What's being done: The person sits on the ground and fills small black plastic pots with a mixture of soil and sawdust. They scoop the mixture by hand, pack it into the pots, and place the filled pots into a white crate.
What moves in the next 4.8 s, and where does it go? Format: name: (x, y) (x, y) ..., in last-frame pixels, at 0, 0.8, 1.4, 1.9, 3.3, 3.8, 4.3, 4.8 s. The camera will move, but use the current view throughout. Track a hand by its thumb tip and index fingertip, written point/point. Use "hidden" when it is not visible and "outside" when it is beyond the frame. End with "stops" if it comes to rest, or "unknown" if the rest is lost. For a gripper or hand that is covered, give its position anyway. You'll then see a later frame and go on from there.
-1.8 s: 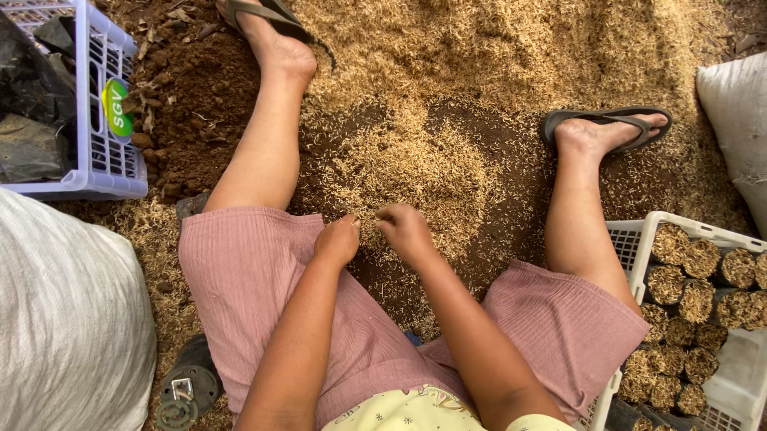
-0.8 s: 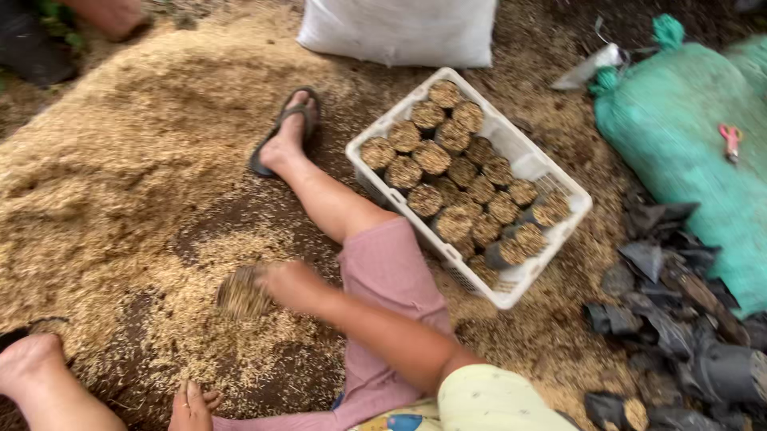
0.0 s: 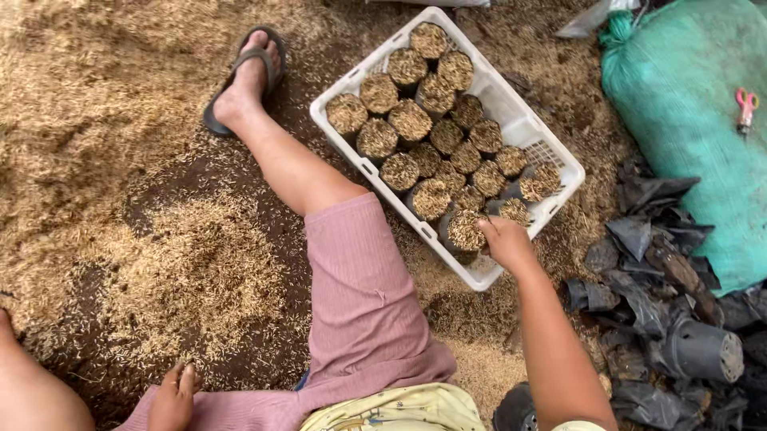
black plastic pot filled with mixture: (464, 231) (466, 259) stops
small black plastic bag pot: hidden hidden outside outside (176, 310) (156, 354) (228, 324) (231, 331)
left hand: (190, 359)/(181, 357) (195, 354)/(195, 369) (202, 373)/(146, 348) outside (145, 357)/(152, 356) (147, 359)/(139, 347) (212, 339)/(215, 330) (216, 343)/(198, 333)
right hand: (479, 220)/(485, 237) (481, 213)/(495, 211) (216, 331)/(185, 339) (280, 286)/(279, 281) (206, 298)/(203, 302) (224, 340)/(225, 329) (227, 315)/(219, 312) (233, 307)/(226, 297)

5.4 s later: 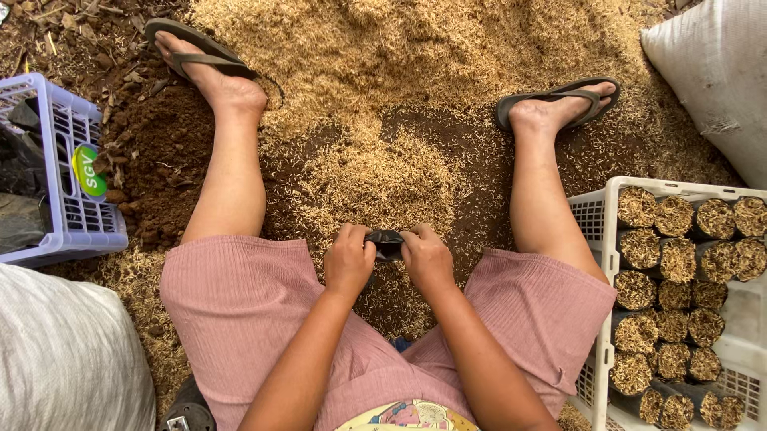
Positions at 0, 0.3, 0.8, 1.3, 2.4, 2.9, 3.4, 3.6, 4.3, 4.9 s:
small black plastic bag pot: (385, 243) (385, 239) (397, 240) (399, 233) (403, 242) (401, 244) (397, 244) (399, 249) (406, 241) (408, 244)
right hand: (403, 240)/(402, 231) (384, 259)/(387, 246) (401, 241)/(403, 240) (414, 233)/(417, 242) (399, 244)/(394, 247) (392, 258)/(396, 258) (371, 283)/(395, 266) (396, 258)/(399, 257) (398, 250)/(394, 246) (394, 261)/(395, 251)

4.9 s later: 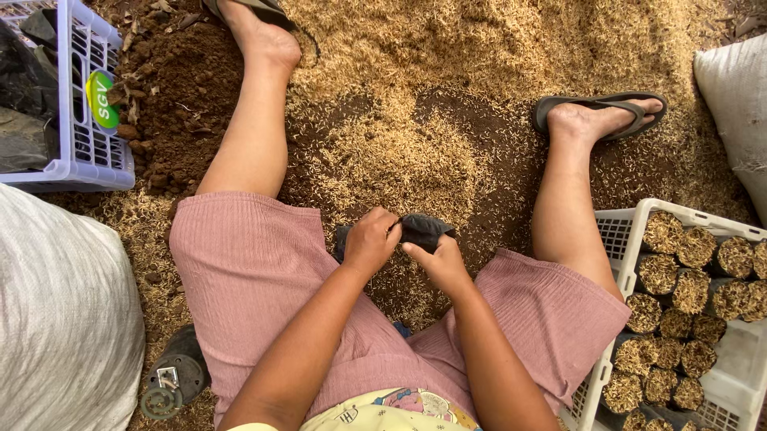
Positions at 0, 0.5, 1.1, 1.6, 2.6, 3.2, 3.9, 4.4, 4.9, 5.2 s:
small black plastic bag pot: (423, 231) (417, 245) (361, 203) (357, 186) (377, 201) (368, 198) (375, 204) (378, 206) (339, 172) (345, 182)
left hand: (398, 226)/(394, 221) (403, 232)/(406, 225) (345, 196)/(346, 191) (336, 187)/(338, 175) (362, 216)/(360, 185) (363, 205)/(358, 193) (363, 211)/(362, 192) (364, 215)/(360, 190) (320, 182)/(316, 149) (329, 184)/(325, 153)
right hand: (407, 247)/(408, 236) (409, 261)/(413, 250) (375, 207)/(375, 195) (383, 198)/(384, 165) (376, 185)/(377, 182) (419, 204)/(424, 178) (422, 202)/(427, 186) (388, 194)/(385, 188) (372, 182)/(359, 185) (351, 213)/(360, 196)

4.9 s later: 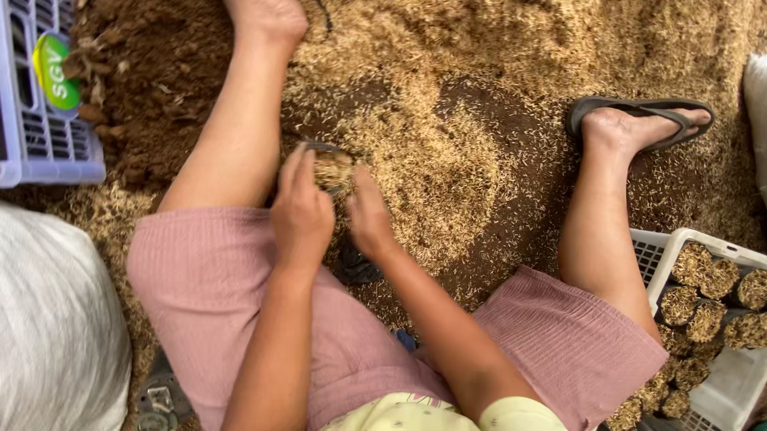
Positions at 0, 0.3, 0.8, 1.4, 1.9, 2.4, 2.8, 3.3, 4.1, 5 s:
small black plastic bag pot: (330, 171) (335, 181) (377, 191) (376, 200) (383, 202) (382, 198) (381, 198) (385, 198) (384, 219) (382, 210)
left hand: (309, 188)/(307, 149) (319, 192)/(317, 154) (367, 197)/(351, 174) (361, 199)/(354, 189) (362, 196)/(352, 194) (399, 217)/(392, 211) (399, 212)/(408, 195) (370, 196)/(373, 183) (372, 222)/(378, 207) (380, 199)/(377, 198)
right hand: (366, 182)/(350, 181) (338, 211)/(349, 190) (424, 186)/(420, 178) (399, 218)/(382, 208) (408, 207)/(407, 206) (434, 202)/(445, 184) (418, 226)/(432, 189) (411, 194)/(410, 184) (394, 220)/(409, 204) (382, 212)/(386, 210)

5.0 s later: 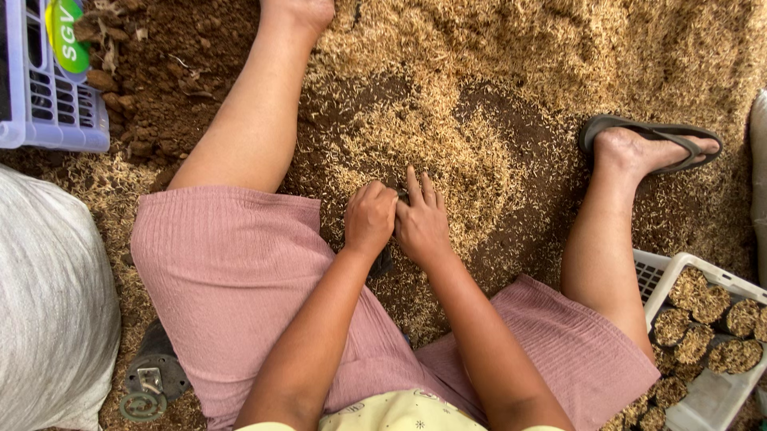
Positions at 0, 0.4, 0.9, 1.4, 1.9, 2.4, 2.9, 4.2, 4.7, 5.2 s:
left hand: (396, 196)/(394, 196) (376, 196)/(364, 206) (383, 215)/(375, 221) (379, 200)/(365, 192) (381, 196)/(381, 191) (372, 179)/(371, 176) (385, 201)/(381, 180) (384, 190)/(381, 173) (381, 186)/(379, 172) (380, 184)/(378, 171)
right hand: (397, 210)/(400, 208) (398, 206)/(396, 192) (392, 227)/(386, 223) (395, 220)/(413, 202) (389, 217)/(389, 205) (394, 217)/(412, 205) (406, 214)/(415, 201) (463, 201)/(487, 183) (487, 210)/(492, 202) (496, 204)/(498, 198)

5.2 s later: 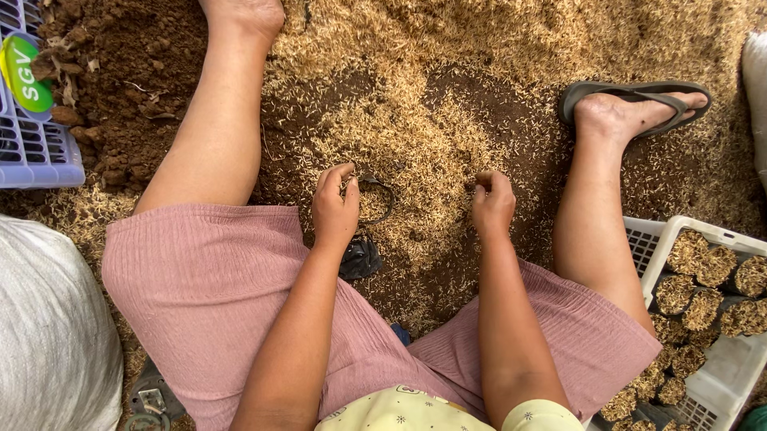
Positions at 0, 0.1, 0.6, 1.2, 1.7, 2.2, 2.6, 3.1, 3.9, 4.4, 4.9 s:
right hand: (477, 186)/(478, 179) (458, 197)/(463, 188) (499, 178)/(503, 173) (467, 188)/(476, 188) (468, 186)/(467, 183) (438, 171)/(446, 166) (464, 175)/(466, 179) (399, 172)/(408, 168) (398, 62)/(398, 55) (397, 169)/(400, 172) (492, 36)/(497, 25)

